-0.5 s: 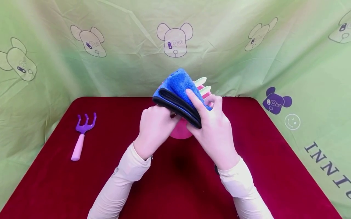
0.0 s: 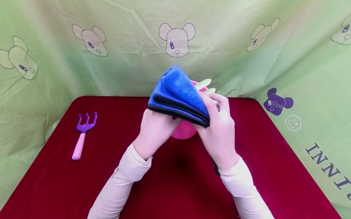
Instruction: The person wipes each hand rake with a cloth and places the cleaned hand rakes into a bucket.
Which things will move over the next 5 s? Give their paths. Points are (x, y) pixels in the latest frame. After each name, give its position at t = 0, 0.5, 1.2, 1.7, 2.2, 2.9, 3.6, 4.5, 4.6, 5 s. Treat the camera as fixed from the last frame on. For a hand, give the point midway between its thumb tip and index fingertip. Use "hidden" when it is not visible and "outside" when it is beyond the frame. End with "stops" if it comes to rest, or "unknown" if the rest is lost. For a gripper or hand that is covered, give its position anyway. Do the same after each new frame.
blue cloth with black trim: (178, 97) (174, 97) (177, 98) (178, 98) (176, 98) (182, 96) (187, 93) stops
light green hand rake with wooden handle: (203, 87) (202, 85) (200, 89) (200, 89) (200, 89) (183, 114) stops
left hand: (186, 113) (185, 109) (182, 116) (182, 117) (185, 115) (179, 118) stops
right hand: (198, 104) (194, 105) (196, 106) (196, 105) (194, 105) (201, 101) (207, 100) stops

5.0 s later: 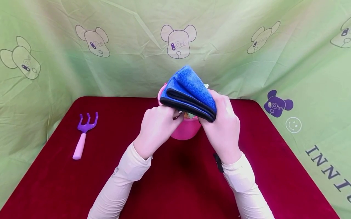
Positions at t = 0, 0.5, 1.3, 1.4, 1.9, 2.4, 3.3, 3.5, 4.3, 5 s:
blue cloth with black trim: (188, 93) (189, 93) (197, 90) (196, 90) (181, 97) (180, 97) (183, 96) (185, 95) (197, 89) (202, 88)
light green hand rake with wooden handle: (184, 113) (184, 113) (183, 111) (183, 111) (205, 90) (205, 90) (206, 88) (207, 88) (184, 111) (184, 110)

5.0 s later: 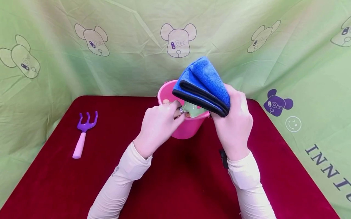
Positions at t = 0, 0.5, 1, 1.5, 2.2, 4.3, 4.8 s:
blue cloth with black trim: (202, 87) (210, 83) (210, 84) (207, 85) (200, 86) (205, 86) (203, 86)
light green hand rake with wooden handle: (184, 109) (175, 95) (179, 95) (175, 99) hidden (178, 110) (178, 110)
purple hand rake with pink handle: (84, 133) (84, 133) (84, 133) (84, 133) (84, 133) (81, 132) (90, 127)
left hand: (180, 115) (175, 104) (176, 95) (182, 102) (180, 102) (85, 142) (92, 133)
right hand: (222, 93) (229, 90) (228, 91) (225, 92) (218, 95) (223, 95) (221, 96)

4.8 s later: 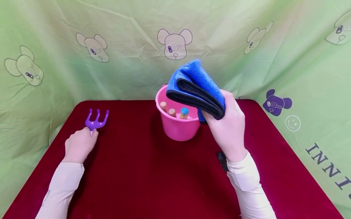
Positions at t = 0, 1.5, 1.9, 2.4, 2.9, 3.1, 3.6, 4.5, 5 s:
blue cloth with black trim: (195, 89) (183, 95) (174, 99) (169, 102) (171, 102) (172, 101) (173, 100) (182, 95) (186, 92)
purple hand rake with pink handle: (90, 130) hidden (201, 89) (197, 92) (197, 91) (198, 89) (198, 87) (166, 119) (168, 116)
left hand: (93, 136) (172, 115) (179, 117) (175, 120) (171, 123) (169, 124) (169, 122) (171, 119) (170, 119)
right hand: (213, 99) (203, 105) (196, 109) (190, 110) (194, 108) (195, 107) (195, 103) (204, 99) (209, 95)

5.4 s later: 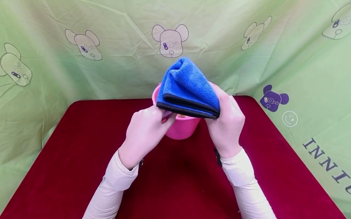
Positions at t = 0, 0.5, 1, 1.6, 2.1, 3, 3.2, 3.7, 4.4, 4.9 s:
blue cloth with black trim: (187, 90) (192, 89) (197, 86) (191, 89) (181, 95) (182, 94) (182, 94) (184, 92) (191, 88) (193, 87)
purple hand rake with pink handle: (167, 114) (167, 114) (174, 109) (191, 94) (206, 80) (206, 80) (206, 81) (207, 80) (165, 117) hidden
left hand: (171, 118) (173, 118) (177, 112) (174, 112) (169, 120) (170, 121) (170, 121) (171, 120) (174, 113) (177, 112)
right hand: (211, 92) (216, 91) (221, 91) (215, 95) (205, 99) (206, 97) (206, 97) (208, 97) (216, 93) (217, 93)

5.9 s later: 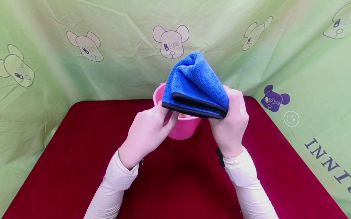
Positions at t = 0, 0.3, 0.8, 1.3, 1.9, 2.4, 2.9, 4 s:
blue cloth with black trim: (195, 86) (195, 87) (192, 88) (192, 88) (192, 88) (195, 87) (195, 87) (184, 94)
left hand: (177, 113) (178, 112) (177, 111) (177, 111) (177, 110) (178, 111) (177, 113) (168, 119)
right hand: (220, 92) (219, 93) (216, 94) (216, 93) (216, 94) (219, 92) (220, 91) (209, 98)

